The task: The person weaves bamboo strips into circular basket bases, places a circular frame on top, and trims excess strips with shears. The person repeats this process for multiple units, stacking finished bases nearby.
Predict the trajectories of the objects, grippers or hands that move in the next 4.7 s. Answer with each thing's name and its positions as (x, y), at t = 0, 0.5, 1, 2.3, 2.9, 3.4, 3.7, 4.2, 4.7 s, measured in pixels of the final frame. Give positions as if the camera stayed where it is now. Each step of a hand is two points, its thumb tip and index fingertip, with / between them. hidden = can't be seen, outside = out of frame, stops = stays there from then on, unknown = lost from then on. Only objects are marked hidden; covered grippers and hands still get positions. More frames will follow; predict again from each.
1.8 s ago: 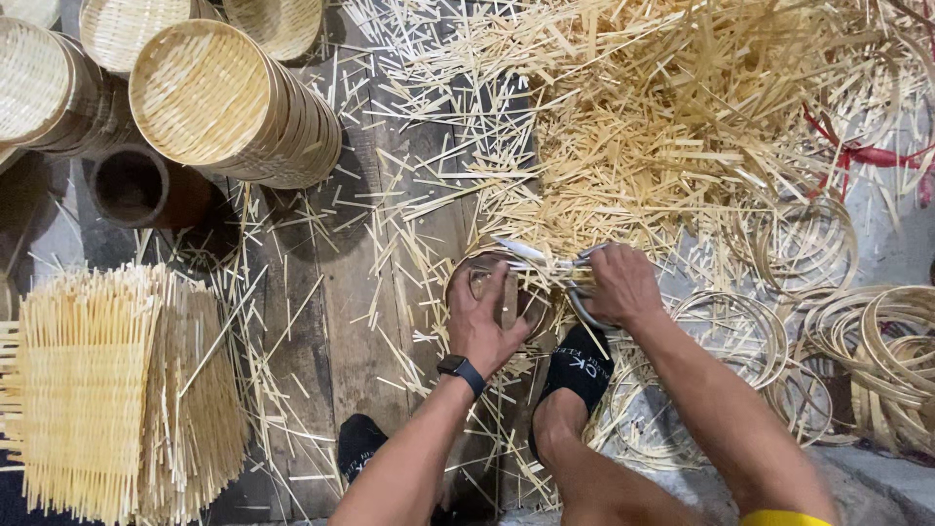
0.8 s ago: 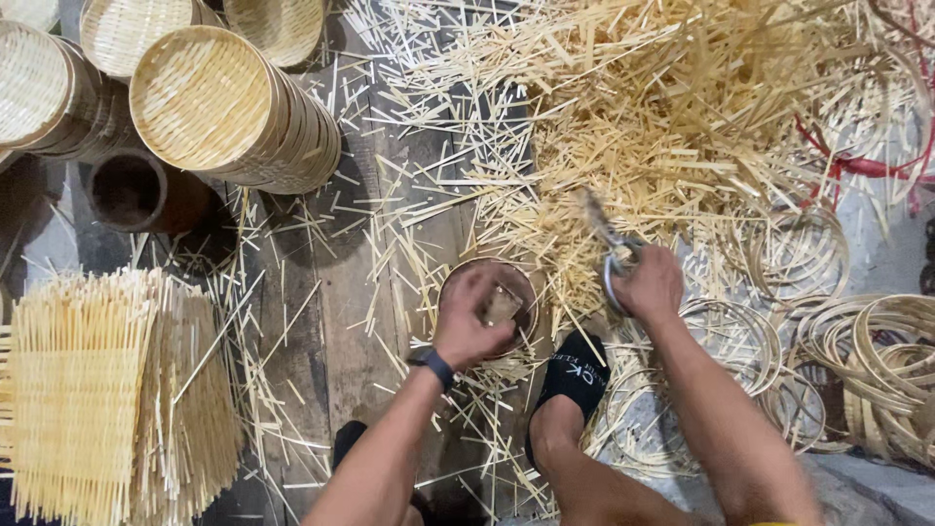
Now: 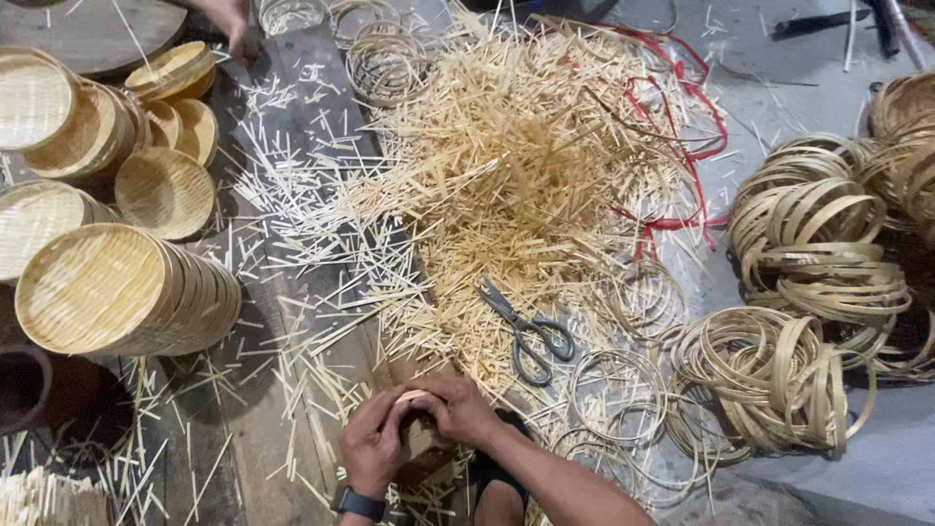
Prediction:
round wooden mold with handle: (421, 437) (414, 428) (387, 421) (412, 407) (399, 417) (417, 378) (427, 376) (421, 381) (465, 410)
round woven bamboo basket base: (415, 399) (407, 396) (371, 400) (391, 390) (382, 387) (412, 351) (421, 348) (412, 351) (344, 403)
left hand: (400, 402)/(398, 384) (374, 423)/(373, 401) (387, 392)/(381, 368) (396, 381)/(399, 358) (379, 400)/(381, 377) (382, 368)/(374, 361) (391, 358)/(390, 356) (376, 363)/(380, 364) (277, 404)/(295, 405)
right hand: (416, 396)/(408, 382) (432, 397)/(426, 379) (400, 401)/(385, 389) (415, 410)/(408, 385) (410, 392)/(408, 376) (411, 404)/(448, 367) (416, 394)/(447, 375) (407, 400)/(439, 373) (486, 402)/(476, 393)

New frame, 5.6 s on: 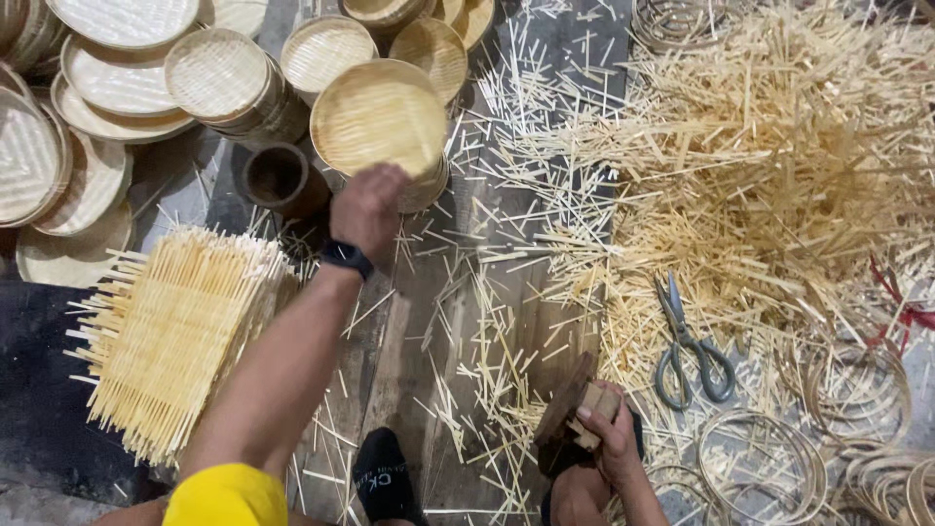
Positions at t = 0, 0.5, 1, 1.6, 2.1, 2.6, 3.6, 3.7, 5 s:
round wooden mold with handle: (571, 408) (574, 400) (555, 379) (513, 320) (513, 320) (513, 320) hidden hidden hidden
woven bamboo mat: (172, 343) (172, 343) (172, 343) (172, 343) (188, 357) (177, 352) (534, 332) (540, 332) (526, 328)
left hand: (389, 199)/(408, 189) (369, 177)/(381, 171) (483, 283)/(481, 271) (312, 296)/(272, 274) (187, 356)/(150, 329) (159, 364)/(153, 361) (504, 401)/(521, 376) (497, 376)/(480, 336) (514, 378)/(538, 341)
right hand: (590, 411)/(593, 386) (594, 406)/(590, 384) (588, 378)/(567, 365) (573, 367)/(565, 375) (570, 369)/(562, 368) (569, 367)/(562, 366) (580, 348)/(584, 332) (577, 348)/(582, 331) (693, 343)/(708, 337)

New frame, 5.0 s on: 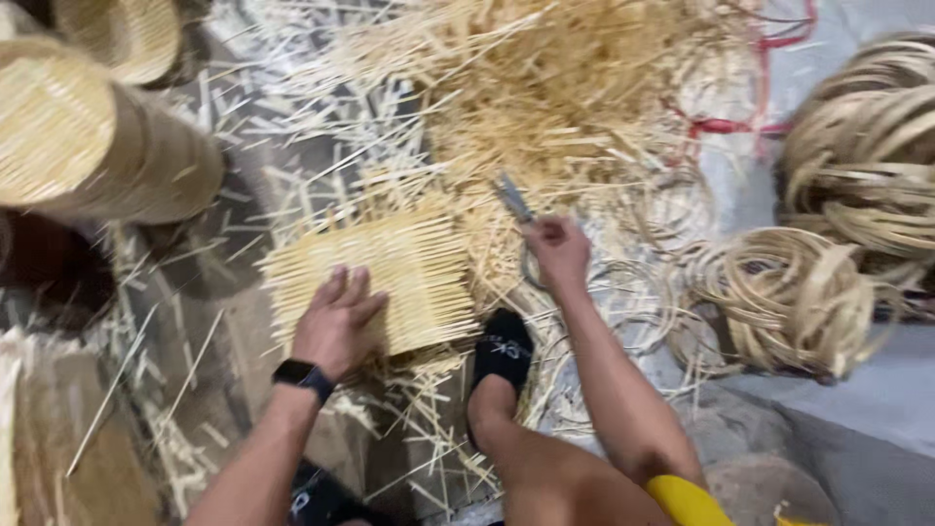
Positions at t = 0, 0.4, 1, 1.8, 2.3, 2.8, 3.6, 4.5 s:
metal shears: (532, 226) (550, 216) stops
woven bamboo mat: (373, 285) (378, 280) (381, 277) (382, 271) (382, 266) (374, 279) stops
thin bamboo ring frame: hidden hidden hidden hidden (638, 227) (606, 282) outside (412, 372)
bunch of thin bamboo rings: (665, 205) (665, 205) (678, 206) (650, 303) stops
left hand: (376, 340)/(385, 294) (385, 347)/(392, 285) (388, 347)/(393, 284) (390, 337)/(397, 274) (382, 338)/(391, 276) (494, 241)/(503, 228) (344, 328)/(383, 425) (318, 286)/(330, 318)
right hand: (527, 232)/(538, 222) (641, 250)/(671, 221) (658, 232)/(661, 229) (652, 296)/(666, 288) (621, 226)/(623, 226) (653, 255)/(654, 254) (405, 472)/(426, 451) (479, 277)/(466, 317)

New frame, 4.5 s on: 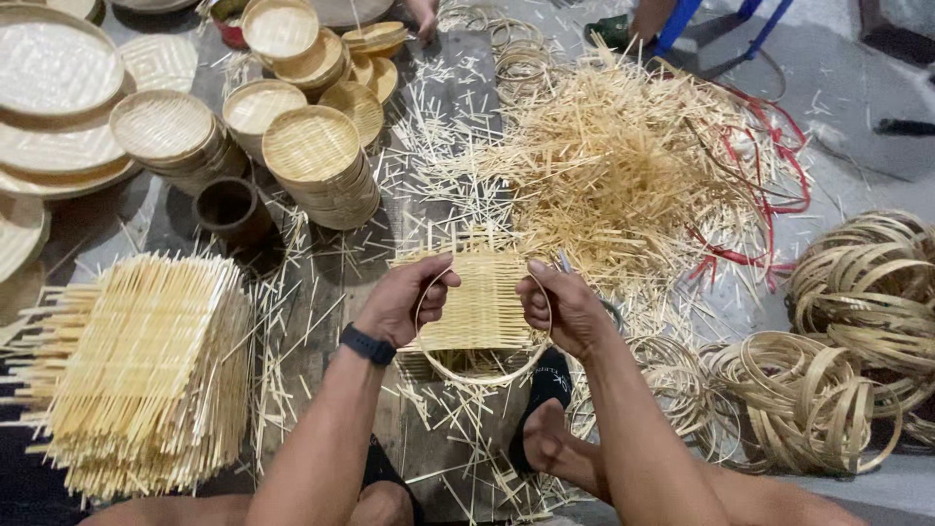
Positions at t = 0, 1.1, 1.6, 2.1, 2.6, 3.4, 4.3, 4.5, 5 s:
woven bamboo mat: (475, 300) (475, 300) (475, 300) (475, 300) (475, 300) (468, 274) (464, 280) (458, 285) (445, 308)
thin bamboo ring frame: (484, 321) (446, 289) (443, 304) (442, 302) (445, 306) (464, 296) (456, 300) (449, 306) (442, 326)
left hand: (440, 255)/(442, 276) (404, 280)/(400, 278) (401, 297)/(397, 295) (400, 296)/(395, 293) (406, 298)/(401, 295) (447, 266)/(448, 265) (449, 255)/(447, 259) (448, 251)/(446, 258) (436, 276)/(428, 287)
right hand: (538, 262)/(524, 290) (486, 280)/(490, 278) (482, 294)/(486, 290) (482, 290)/(485, 289) (486, 297)/(490, 296) (432, 347)/(445, 296) (458, 261)/(457, 252) (460, 257)/(458, 260) (449, 262)/(450, 281)

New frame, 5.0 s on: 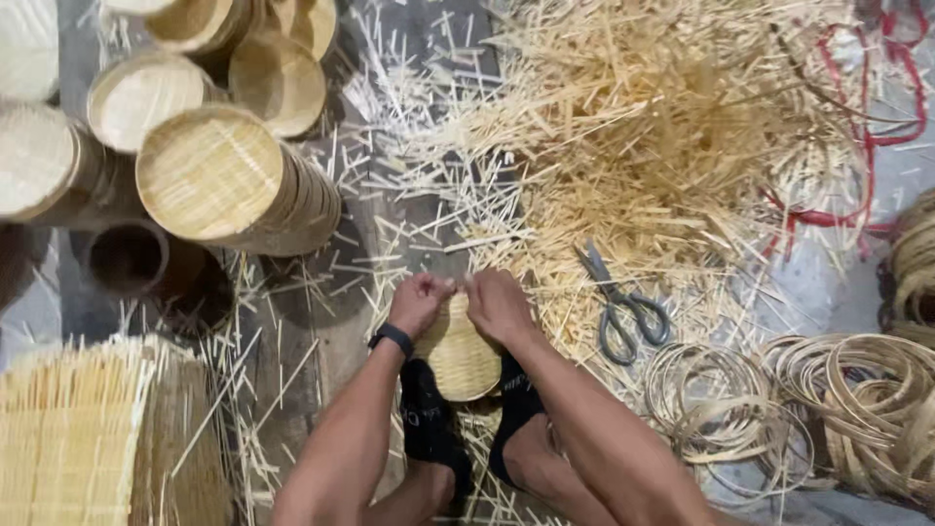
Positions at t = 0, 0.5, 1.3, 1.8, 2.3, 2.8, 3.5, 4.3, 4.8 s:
metal shears: (614, 298) (614, 298) (614, 298) (620, 298) (659, 342) (617, 254) (684, 299) (534, 316) (541, 314)
round wooden mold with handle: hidden hidden hidden (461, 362) (453, 353) (459, 352) (452, 356) (471, 346) (471, 353)
woven bamboo mat: (460, 348) (459, 345) (507, 331) (495, 378) (464, 351) (474, 346) (460, 353) (477, 342) (474, 352)
pile of bamboo offcuts: (643, 124) (643, 124) (643, 124) (643, 124) (643, 124) (725, 109) (771, 107) stops
left hand: (449, 277)/(440, 287) (432, 271)/(437, 285) (476, 344)/(465, 331) (468, 385)/(427, 344) (472, 369)/(429, 330) (476, 379)/(435, 333) (478, 370)/(426, 326) (473, 378)/(469, 314) (461, 375)/(484, 322)
right hand: (463, 267)/(467, 284) (460, 265)/(451, 280) (712, 298)/(721, 296) (619, 339)/(642, 318) (666, 356)/(665, 352) (625, 262)/(627, 255) (671, 304)/(674, 326) (556, 332)/(571, 308) (555, 323)/(571, 304)

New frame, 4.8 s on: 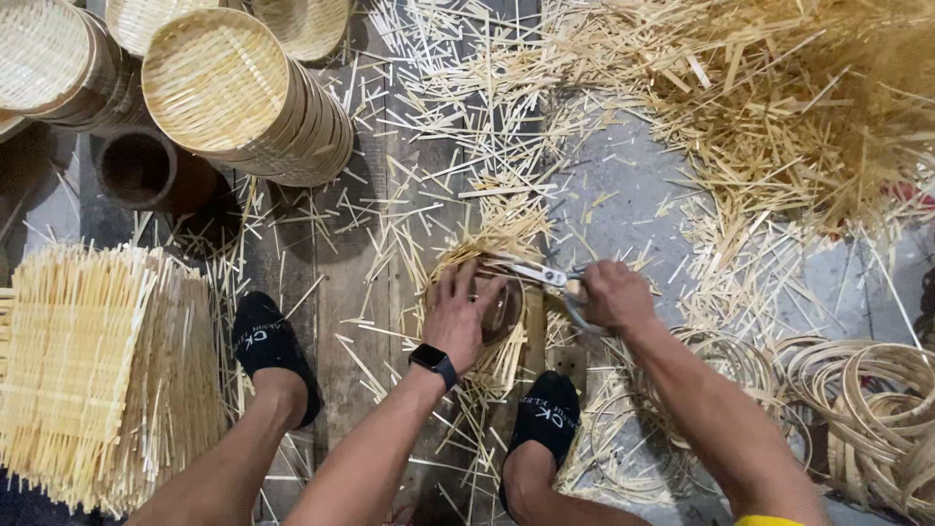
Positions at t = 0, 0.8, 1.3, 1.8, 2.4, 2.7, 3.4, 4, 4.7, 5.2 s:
left hand: (470, 322)/(500, 274) (510, 316)/(497, 269) (496, 327)/(510, 283) (482, 336)/(511, 300) (512, 320)/(484, 269) (511, 323)/(490, 269) (520, 328)/(478, 264) (506, 336)/(494, 267) (500, 331)/(497, 267) (487, 351)/(523, 296)

